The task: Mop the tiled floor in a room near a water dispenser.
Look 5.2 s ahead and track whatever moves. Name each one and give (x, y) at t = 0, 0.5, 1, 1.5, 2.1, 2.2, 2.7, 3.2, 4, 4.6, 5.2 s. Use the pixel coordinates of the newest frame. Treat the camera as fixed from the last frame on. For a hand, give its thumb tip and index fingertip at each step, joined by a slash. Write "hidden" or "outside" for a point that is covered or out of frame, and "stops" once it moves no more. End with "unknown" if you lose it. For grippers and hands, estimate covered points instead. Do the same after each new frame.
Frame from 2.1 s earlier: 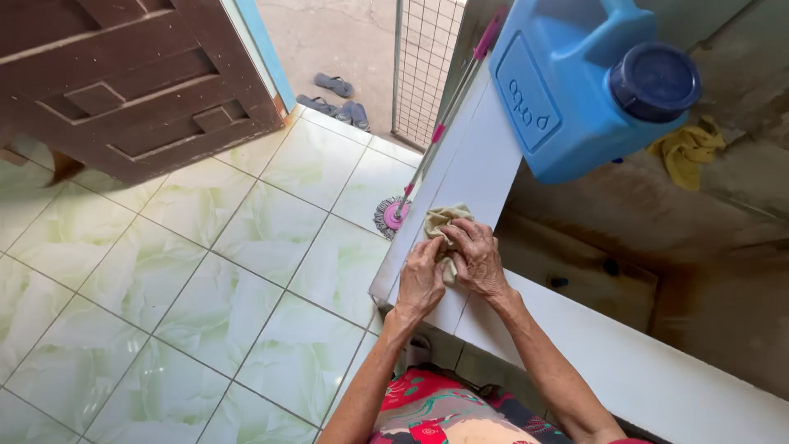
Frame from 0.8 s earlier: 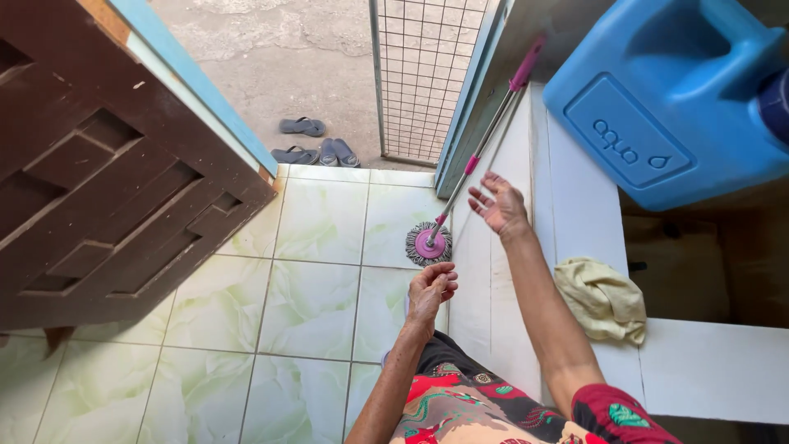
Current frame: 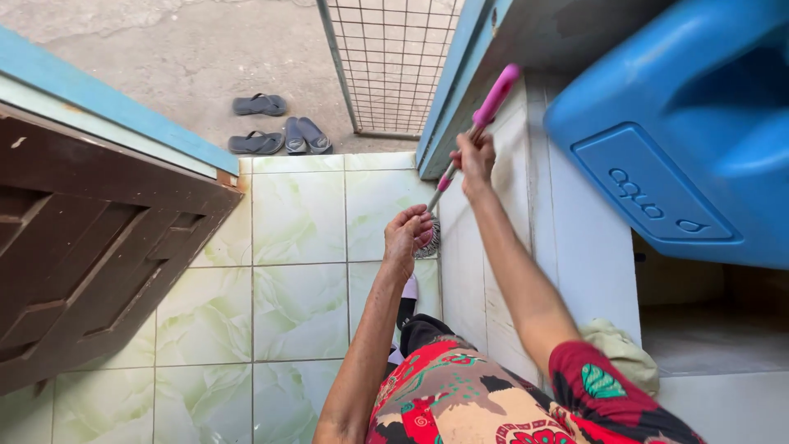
pink spin mop: (444, 184) (421, 263) (400, 303) (401, 363) (384, 378) (375, 388) (334, 438) (359, 386) (284, 361) outside outside
left hand: (417, 217)/(422, 209) (410, 275)/(424, 286) (423, 349)/(413, 341) (429, 426)/(406, 398) outside/(387, 430) outside outside outside outside outside outside
right hand: (461, 135)/(468, 136) (428, 301)/(420, 294) (432, 392)/(421, 373) outside outside outside outside outside outside outside outside

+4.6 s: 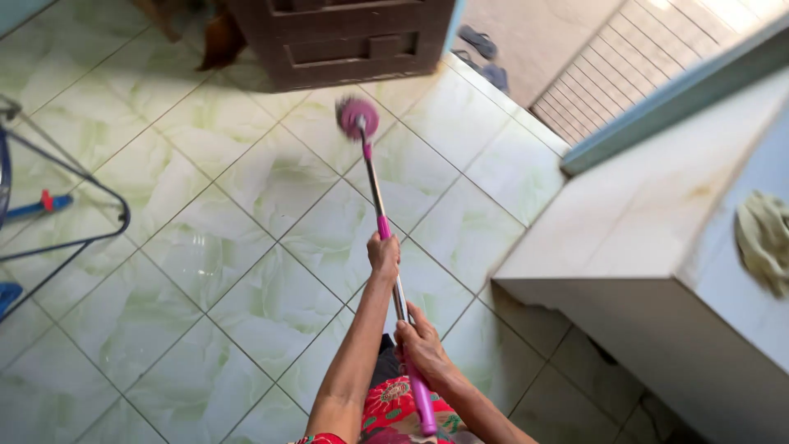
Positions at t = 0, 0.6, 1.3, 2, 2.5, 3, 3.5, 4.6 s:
pink spin mop: (383, 227) (328, 247) (334, 244) (239, 176) (202, 154) (202, 190) (114, 162) (146, 134)
left hand: (395, 235)/(393, 237) (360, 274)/(368, 277) (381, 259)/(385, 262) (290, 196)/(299, 198) (257, 175)/(247, 175) (265, 201)/(260, 208) (161, 173)/(163, 171) (196, 160)/(198, 162)
right hand: (399, 324)/(401, 303) (362, 283)/(358, 286) (389, 273)/(382, 266) (287, 194)/(282, 202) (245, 170)/(241, 173) (261, 199)/(250, 195) (156, 174)/(152, 169) (182, 159)/(176, 156)

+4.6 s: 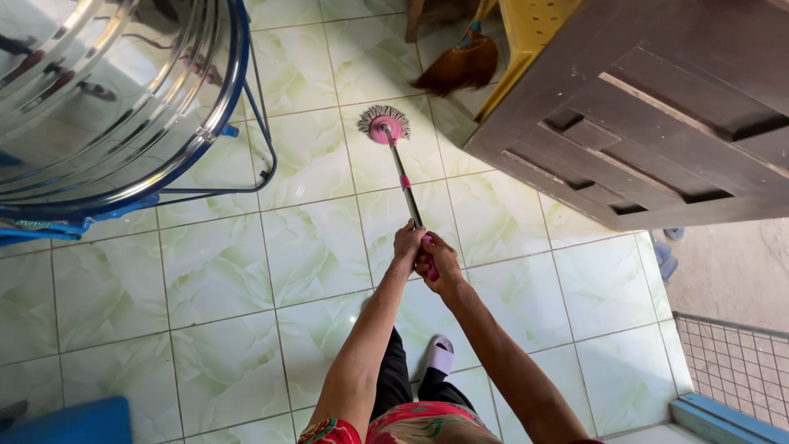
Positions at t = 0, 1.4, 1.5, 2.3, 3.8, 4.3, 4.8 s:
pink spin mop: (404, 183) (466, 152) (466, 142) (488, 296) (493, 308) (484, 258) (462, 251)
left hand: (424, 230)/(418, 223) (468, 191)/(465, 196) (469, 188)/(460, 185) (507, 368)/(488, 346) (497, 384)/(494, 372) (484, 316)/(471, 298) (474, 310)/(457, 292)
right hand: (427, 240)/(423, 231) (475, 198)/(471, 192) (476, 190)/(474, 188) (516, 388)/(511, 370) (503, 408)/(503, 385) (488, 341)/(488, 318) (482, 327)/(476, 310)

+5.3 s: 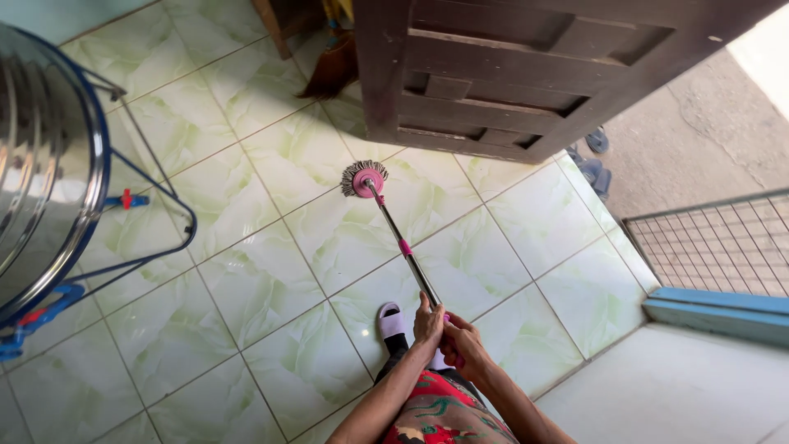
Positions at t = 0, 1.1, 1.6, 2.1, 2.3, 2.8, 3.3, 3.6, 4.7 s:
pink spin mop: (404, 248) (539, 225) (502, 211) (458, 215) (457, 209) (537, 193) (618, 155) (609, 168) (613, 174)
left hand: (441, 306)/(422, 292) (539, 294)/(529, 280) (484, 282)/(480, 274) (415, 274)/(412, 265) (418, 256)/(412, 256) (505, 231)/(495, 227) (601, 197)/(597, 196) (581, 213)/(582, 210) (601, 225)/(602, 225)
right hand: (445, 318)/(438, 312) (564, 302)/(549, 301) (475, 246)/(473, 251) (421, 249)/(426, 248) (417, 238)/(421, 240) (493, 222)/(498, 221) (582, 186)/(582, 183) (574, 199)/(577, 194) (586, 208)/(587, 201)

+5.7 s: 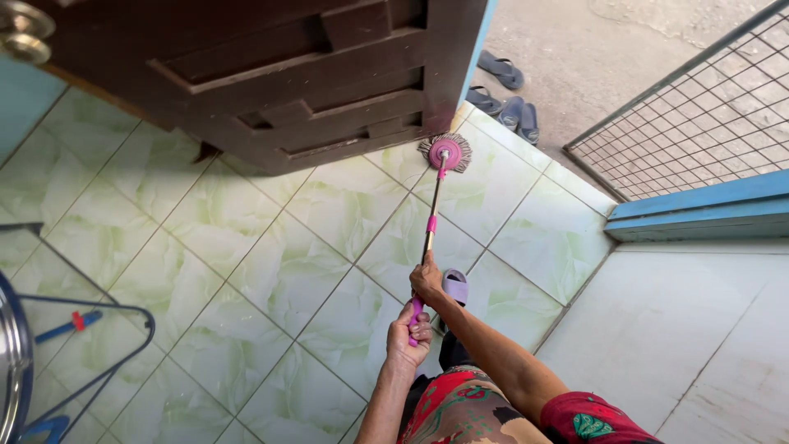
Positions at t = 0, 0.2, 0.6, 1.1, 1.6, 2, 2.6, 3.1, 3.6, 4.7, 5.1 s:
pink spin mop: (432, 224) (380, 247) (339, 259) (438, 215) (471, 211) (454, 274) (506, 207) (534, 201) (541, 254) (580, 294) (569, 326)
left hand: (410, 303)/(416, 299) (370, 330)/(377, 324) (353, 335)/(358, 336) (447, 288)/(454, 293) (463, 281)/(465, 281) (409, 346)/(411, 342) (477, 269)/(483, 267) (511, 262)/(514, 260) (505, 323)/(509, 321) (533, 354)/(537, 354) (529, 405)/(532, 398)
right hand: (420, 264)/(427, 251) (377, 286)/(383, 272) (350, 299)/(355, 280) (442, 255)/(448, 243) (464, 247)/(468, 237) (427, 310)/(439, 301) (486, 240)/(492, 232) (518, 234)/(523, 221) (517, 288)/(526, 274) (553, 324)/(562, 314) (541, 360)/(554, 349)

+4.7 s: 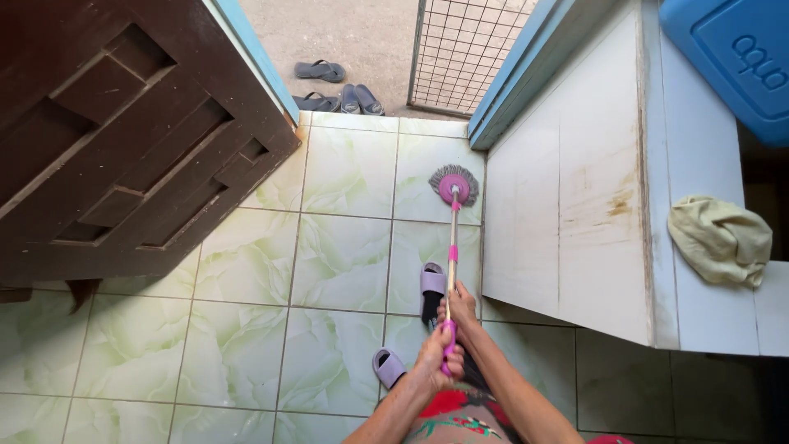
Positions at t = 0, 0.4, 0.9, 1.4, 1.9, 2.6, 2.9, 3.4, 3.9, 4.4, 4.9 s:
pink spin mop: (452, 254) (459, 284) (474, 242) (429, 304) (340, 381) (317, 266) (312, 249) (350, 318) (340, 344) (272, 311) (319, 379)
left hand: (446, 326)/(449, 324) (465, 371)/(465, 363) (474, 304)/(476, 302) (421, 381)/(423, 381) outside (345, 320)/(351, 316) (320, 301)/(342, 298) (396, 349)/(411, 354) (395, 359)/(410, 350) (323, 321)/(336, 315) (389, 361)/(405, 357)
right hand: (449, 290)/(454, 278) (457, 326)/(465, 309) (470, 272)/(471, 261) (422, 338)/(422, 336) (346, 423)/(349, 398) (339, 327)/(341, 319) (338, 300)/(338, 295) (404, 388)/(395, 365) (404, 390)/(392, 374) (327, 346)/(317, 330) (405, 396)/(385, 381)

